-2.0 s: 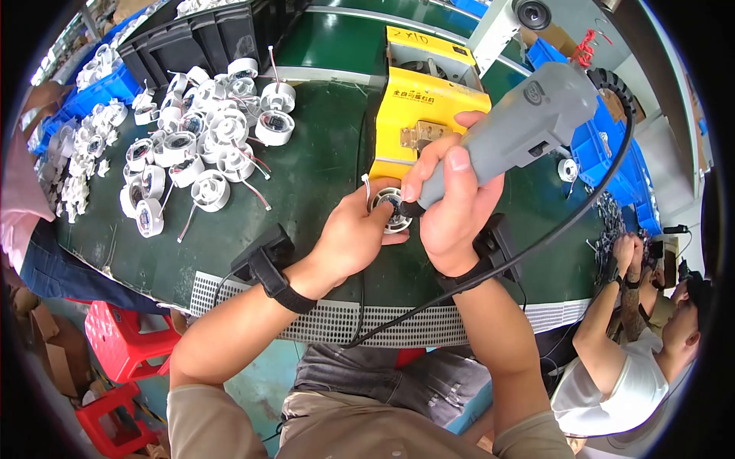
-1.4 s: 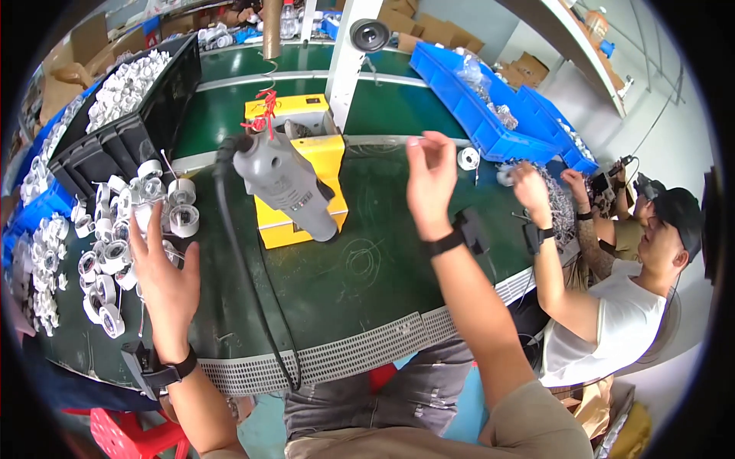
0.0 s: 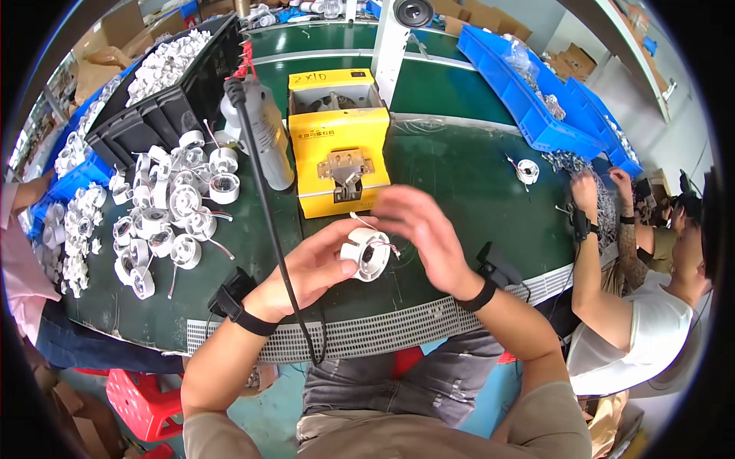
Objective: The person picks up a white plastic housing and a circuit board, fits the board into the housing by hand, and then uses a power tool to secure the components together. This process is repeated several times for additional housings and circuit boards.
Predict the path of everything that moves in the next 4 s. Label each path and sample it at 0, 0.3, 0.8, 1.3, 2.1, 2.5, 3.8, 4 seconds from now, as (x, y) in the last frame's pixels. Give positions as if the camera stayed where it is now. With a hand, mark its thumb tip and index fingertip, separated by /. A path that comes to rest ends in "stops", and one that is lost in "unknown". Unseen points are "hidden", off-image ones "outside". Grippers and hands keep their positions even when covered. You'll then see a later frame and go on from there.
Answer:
grey electric screwdriver: (262, 132) (262, 132) (262, 132) (262, 132) (262, 132) (262, 132) (402, 79) (400, 79)
white round housing with wired circuit board: (366, 254) (357, 256) (343, 258) (343, 250) (357, 258) (366, 258) (367, 248) (362, 244)
left hand: (357, 264)/(375, 224) (356, 272)/(367, 226) (334, 233)/(360, 225) (335, 233)/(356, 219) (360, 264)/(371, 219) (370, 273)/(371, 222) (350, 243)/(354, 225) (347, 242)/(352, 226)
right hand: (412, 238)/(395, 195) (392, 241)/(376, 240) (386, 268)/(390, 266) (397, 242)/(402, 223) (379, 263)/(380, 248) (375, 254)/(381, 239) (376, 89)/(371, 76) (369, 94)/(365, 82)

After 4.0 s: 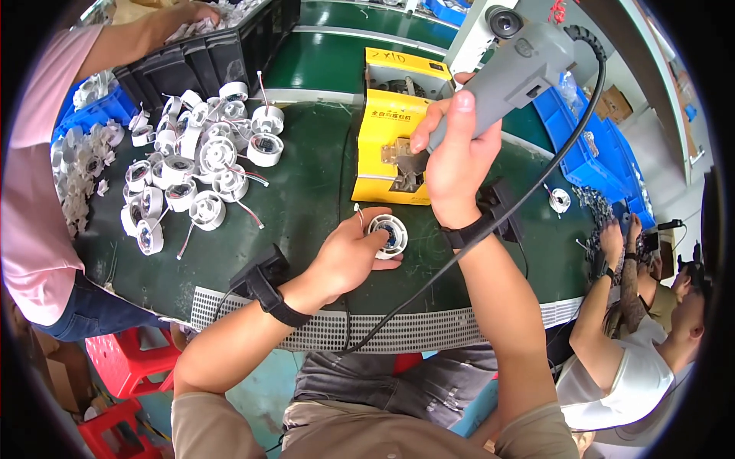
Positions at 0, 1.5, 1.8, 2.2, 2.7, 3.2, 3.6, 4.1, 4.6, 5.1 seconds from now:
grey electric screwdriver: (502, 87) (337, 99) stops
white round housing with wired circuit board: (386, 235) (216, 148) hidden hidden hidden hidden hidden hidden hidden hidden
white round housing with wired circuit board: (559, 201) (559, 201) (559, 196) (443, 251) (404, 248) (394, 235) (386, 232) (394, 235) (399, 221) (403, 234)
left hand: (387, 232)/(391, 216) (233, 163)/(208, 125) (298, 190)/(289, 184) (417, 291)/(441, 236) (402, 270)/(415, 219) (384, 256)/(408, 216) (374, 219)/(392, 206) (380, 215)/(397, 209) (374, 215)/(389, 203) (391, 231)/(408, 199)
right hand: (467, 91)/(455, 77) (513, 169)/(512, 144) (542, 197)/(558, 185) (458, 239)/(449, 216) (425, 227)/(410, 212) (430, 232)/(415, 231) (426, 229)/(414, 229) (407, 241)/(409, 238) (422, 236)/(415, 227) (412, 239)/(415, 217)

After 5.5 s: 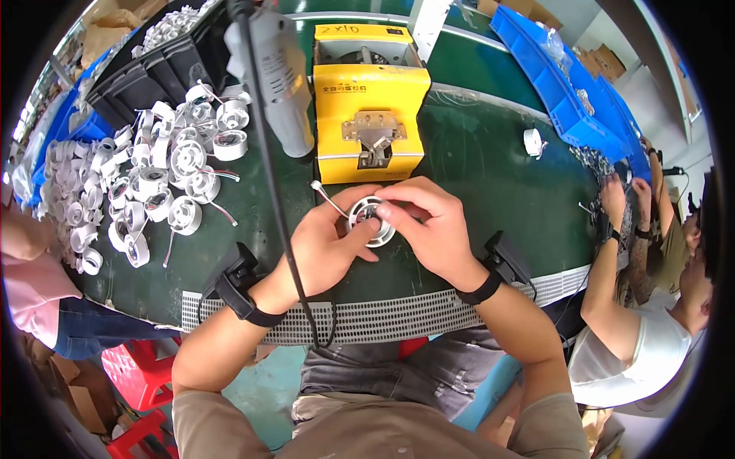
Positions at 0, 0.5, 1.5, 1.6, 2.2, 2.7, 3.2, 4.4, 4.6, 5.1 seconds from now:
grey electric screwdriver: (276, 83) (310, 50) (461, 79) (453, 101) (437, 111) (497, 130) (277, 73) stops
white round housing with wired circuit board: (371, 220) (359, 226) (360, 211) (359, 210) (356, 211) (346, 223) hidden hidden hidden (223, 190)
white round housing with wired circuit board: (533, 142) (533, 142) (533, 142) (533, 142) (533, 142) (533, 142) (532, 139) (308, 183) (328, 197) (350, 216)
left hand: (377, 225)/(380, 191) (359, 204)/(369, 190) (358, 204)/(366, 190) (358, 203)/(367, 189) (356, 199)/(368, 192) (344, 215)/(357, 203) (241, 180)/(221, 146) (263, 190)/(266, 166) (312, 215)/(300, 167) (331, 188)/(364, 188)
right hand: (387, 211)/(383, 190) (289, 129)/(322, 54) (423, 75)/(423, 58) (422, 100)/(418, 76) (383, 131)/(388, 104) (422, 161)/(420, 115) (518, 131)/(540, 116) (426, 279)/(344, 188) (356, 239)/(347, 205) (395, 210)/(389, 199)

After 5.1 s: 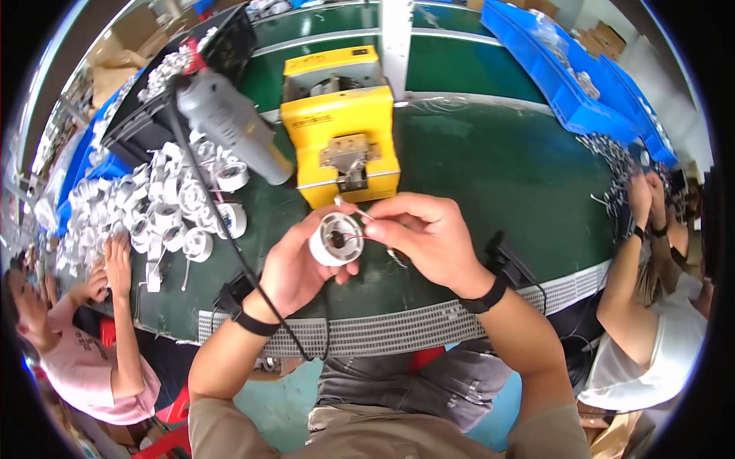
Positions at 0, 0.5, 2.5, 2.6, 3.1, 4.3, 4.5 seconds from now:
grey electric screwdriver: (235, 124) (235, 124) (235, 124) (235, 124) (241, 127) (378, 122) (362, 135)
white round housing with wired circuit board: (336, 239) (349, 240) (359, 233) (370, 230) (344, 241) (350, 224) (348, 226)
left hand: (316, 214)/(353, 210) (330, 219)/(355, 199) (357, 251)/(352, 184) (375, 247)/(368, 190) (343, 222)/(355, 207) stops
right hand: (373, 231)/(368, 220) (373, 236)/(381, 232) (369, 241)/(369, 209) (378, 234)/(376, 208) (261, 177)/(287, 113) (367, 144)/(373, 106) (352, 158)/(359, 119)

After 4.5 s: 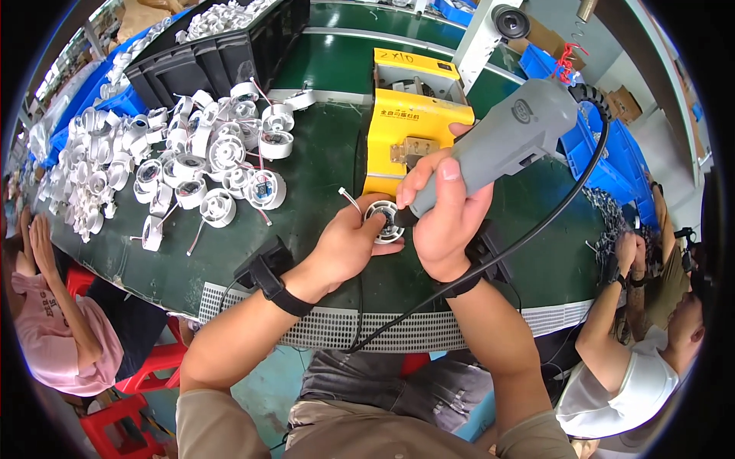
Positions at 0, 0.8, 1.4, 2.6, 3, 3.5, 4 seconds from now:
grey electric screwdriver: (494, 147) (492, 157) (355, 100) stops
white round housing with wired circuit board: hidden hidden (608, 197) (530, 226) (477, 218) (485, 217) (467, 210)
left hand: (384, 213)/(395, 204) (377, 210)/(388, 202) (276, 166)/(273, 142) (381, 248)/(377, 202) (394, 249)/(389, 198) (379, 186)/(410, 205) (380, 188)/(405, 200)
right hand: (449, 160)/(452, 126) (439, 179)/(434, 138) (423, 171)/(441, 132) (382, 264)/(400, 203) (420, 221)/(405, 221) (435, 220)/(423, 221) (421, 227)/(424, 224)

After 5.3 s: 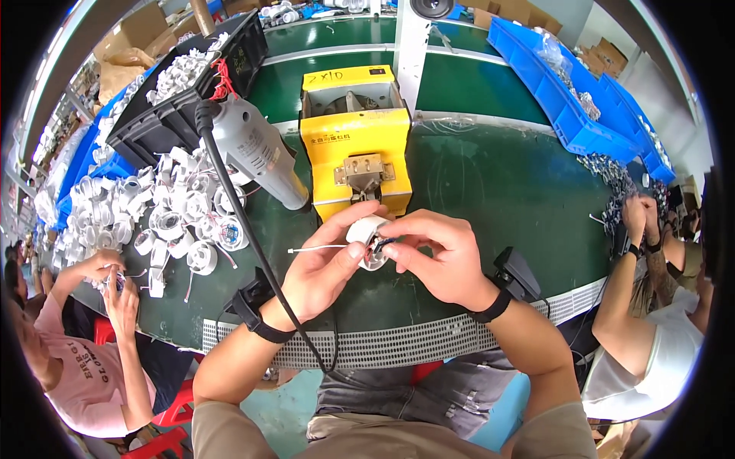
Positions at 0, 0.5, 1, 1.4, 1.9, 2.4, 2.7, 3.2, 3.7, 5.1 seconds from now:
grey electric screwdriver: (260, 150) (260, 150) (260, 150) (266, 152) (419, 79) (418, 82) (428, 136) (412, 156) (416, 167) (415, 170)
white round housing with wired circuit board: (370, 242) (373, 243) (355, 250) (352, 249) (350, 248) (347, 245) (346, 243) (342, 246) (346, 249) (350, 250)
left hand: (361, 248)/(373, 203) (358, 249)/(371, 186) (379, 248)/(379, 209) (389, 256)/(392, 219) (379, 236)/(383, 225) (373, 232)/(382, 225) (372, 231)/(381, 225) (368, 233)/(380, 224) (373, 231)/(387, 225) (375, 233)/(389, 226)
right hand: (394, 248)/(385, 230) (384, 252)/(393, 221) (390, 242)/(379, 225) (269, 212)/(297, 146) (397, 92)/(402, 70) (390, 102)/(397, 82) (413, 147)/(420, 114) (407, 164)/(405, 135) (436, 147)/(421, 132) (434, 149)/(417, 134)

